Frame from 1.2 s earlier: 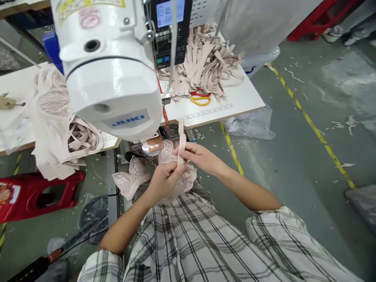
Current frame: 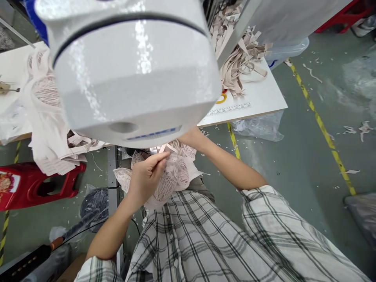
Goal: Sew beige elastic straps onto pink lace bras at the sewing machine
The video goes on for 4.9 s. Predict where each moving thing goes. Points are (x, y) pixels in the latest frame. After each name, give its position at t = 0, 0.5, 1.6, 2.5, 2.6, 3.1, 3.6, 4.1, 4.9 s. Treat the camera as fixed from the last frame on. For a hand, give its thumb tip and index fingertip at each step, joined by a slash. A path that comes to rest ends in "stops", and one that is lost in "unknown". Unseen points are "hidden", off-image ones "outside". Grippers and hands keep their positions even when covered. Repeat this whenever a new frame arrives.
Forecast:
pink lace bra: (172, 172) (172, 166) (175, 165) (177, 163) (177, 163) (177, 165) (168, 164) (170, 163) (170, 161)
beige elastic strap: (168, 147) (169, 147) (172, 143) (166, 143) (167, 142) (168, 139) (164, 148) hidden hidden
left hand: (164, 161)/(168, 153) (162, 152)/(165, 146) (162, 153)/(166, 146) (156, 154)/(161, 149) (157, 154)/(161, 149) (154, 156)/(156, 147) (154, 153)/(158, 147) (154, 151)/(156, 146) (146, 150)/(147, 146)
right hand: (165, 127)/(167, 129) (164, 126)/(166, 127) (164, 125)/(167, 126) (164, 123)/(163, 121) (165, 123)/(163, 121) (167, 124)/(164, 122) (164, 124)/(164, 124) (166, 122)/(165, 124) (163, 122)/(160, 121)

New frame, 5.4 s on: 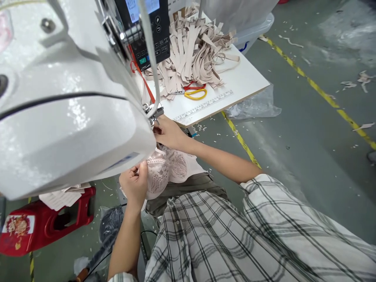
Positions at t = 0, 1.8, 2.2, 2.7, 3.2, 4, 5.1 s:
pink lace bra: (168, 168) (171, 184) (170, 190) (177, 190) (178, 189) (179, 203) (180, 198)
left hand: (143, 162)/(143, 169) (142, 182)/(145, 178) (170, 198)/(173, 194) (173, 194)/(173, 197) (172, 194)/(175, 196) (170, 202)/(174, 203) (164, 189)/(167, 188)

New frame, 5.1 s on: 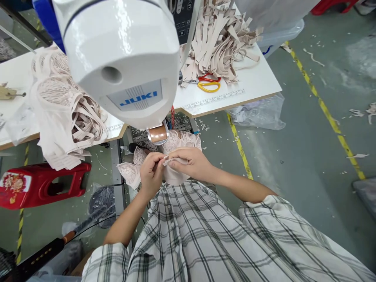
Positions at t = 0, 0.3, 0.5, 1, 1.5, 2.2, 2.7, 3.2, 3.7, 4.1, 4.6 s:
pink lace bra: (177, 168) (176, 163) (175, 165) (176, 162) (175, 154) (166, 150) (167, 150) (170, 144) (172, 141) (175, 142) (170, 144)
beige elastic strap: (166, 160) (169, 153) (169, 154) (169, 152) (168, 134) (163, 131) (163, 132) hidden hidden hidden hidden
left hand: (164, 159)/(166, 160) (165, 159)/(166, 159) (166, 159)/(167, 159) (167, 155)/(168, 153) (160, 144)/(158, 145) (148, 145)/(157, 137) (148, 145)/(159, 138) (153, 143)/(156, 136) (153, 141)/(155, 137) (153, 142)/(156, 135) (151, 144)/(153, 135)
right hand: (170, 164)/(166, 163) (172, 150)/(172, 152) (171, 154)/(172, 159) (173, 157)/(171, 160) (165, 139)/(165, 142) (163, 136)/(158, 132) (167, 140)/(169, 125) (167, 127)/(161, 126) (166, 124)/(158, 122) (166, 124)/(164, 125) (165, 127)/(161, 123)

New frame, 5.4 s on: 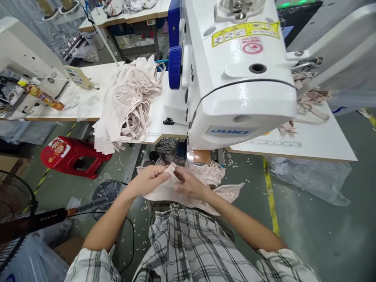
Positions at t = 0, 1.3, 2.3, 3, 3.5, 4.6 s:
pink lace bra: (185, 194) (195, 187) (200, 184) (196, 185) (194, 185) (198, 191)
beige elastic strap: (172, 170) (193, 170) (191, 174) (191, 169) (189, 170) (202, 176)
red and yellow scissors: hidden hidden (217, 185) (209, 186) (206, 186) (266, 127)
left hand: (172, 173)/(168, 182) (191, 168)/(190, 175) (193, 167)/(194, 170) (193, 167)/(191, 173) (190, 166)/(188, 174) (201, 179)/(193, 184)
right hand: (175, 183)/(171, 176) (197, 173)/(193, 173) (216, 196)/(215, 183) (208, 196)/(209, 182) (204, 191)/(203, 181) (206, 195)/(200, 181)

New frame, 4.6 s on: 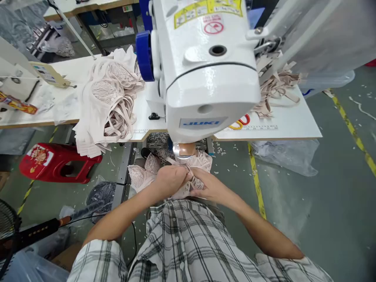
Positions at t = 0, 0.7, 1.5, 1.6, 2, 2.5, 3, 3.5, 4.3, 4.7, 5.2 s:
pink lace bra: (185, 185) (198, 158) (199, 157) (199, 156) (196, 156) (198, 156) (202, 156) (204, 160) (200, 179) (208, 191) (228, 200)
beige elastic strap: (188, 170) (184, 146) (183, 143) (183, 143) (183, 141) (185, 142) (188, 143) (192, 143) (213, 188) (212, 208) (225, 200)
left hand: (187, 173)/(181, 179) (185, 155)/(186, 149) (183, 151)/(184, 146) (183, 151)/(185, 146) (180, 151)/(181, 144) (181, 151)/(181, 147) (187, 152)/(187, 148) (185, 153)/(187, 150) (191, 178)/(191, 178) (196, 215)/(191, 222) (210, 190)/(206, 178)
right hand: (192, 188)/(187, 175) (195, 134)/(195, 133) (192, 130)/(191, 128) (192, 129)/(191, 127) (192, 127)/(191, 127) (194, 128)/(194, 128) (200, 128)/(200, 129) (204, 130)/(202, 137) (200, 196)/(195, 197) (217, 181)/(205, 172) (215, 185)/(216, 184)

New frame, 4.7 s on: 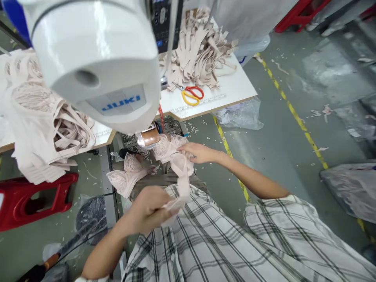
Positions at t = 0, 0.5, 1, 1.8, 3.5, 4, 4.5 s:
pink lace bra: (181, 172) (199, 174) (175, 178) (160, 174) (161, 157) (161, 155) (162, 154)
beige elastic strap: (183, 188) (194, 175) (202, 165) hidden hidden hidden hidden
beige elastic strap: hidden hidden (172, 68) (165, 146) (157, 138) (159, 137) (161, 137)
left hand: (169, 201)/(169, 208) (183, 171)/(179, 161) (165, 163)/(160, 173) (155, 161)/(155, 164) (149, 145)/(154, 138) (149, 141)/(154, 138) (149, 142)/(153, 136)
right hand: (190, 160)/(178, 155) (185, 165)/(186, 164) (168, 71)/(170, 72) (165, 158)/(161, 157) unknown

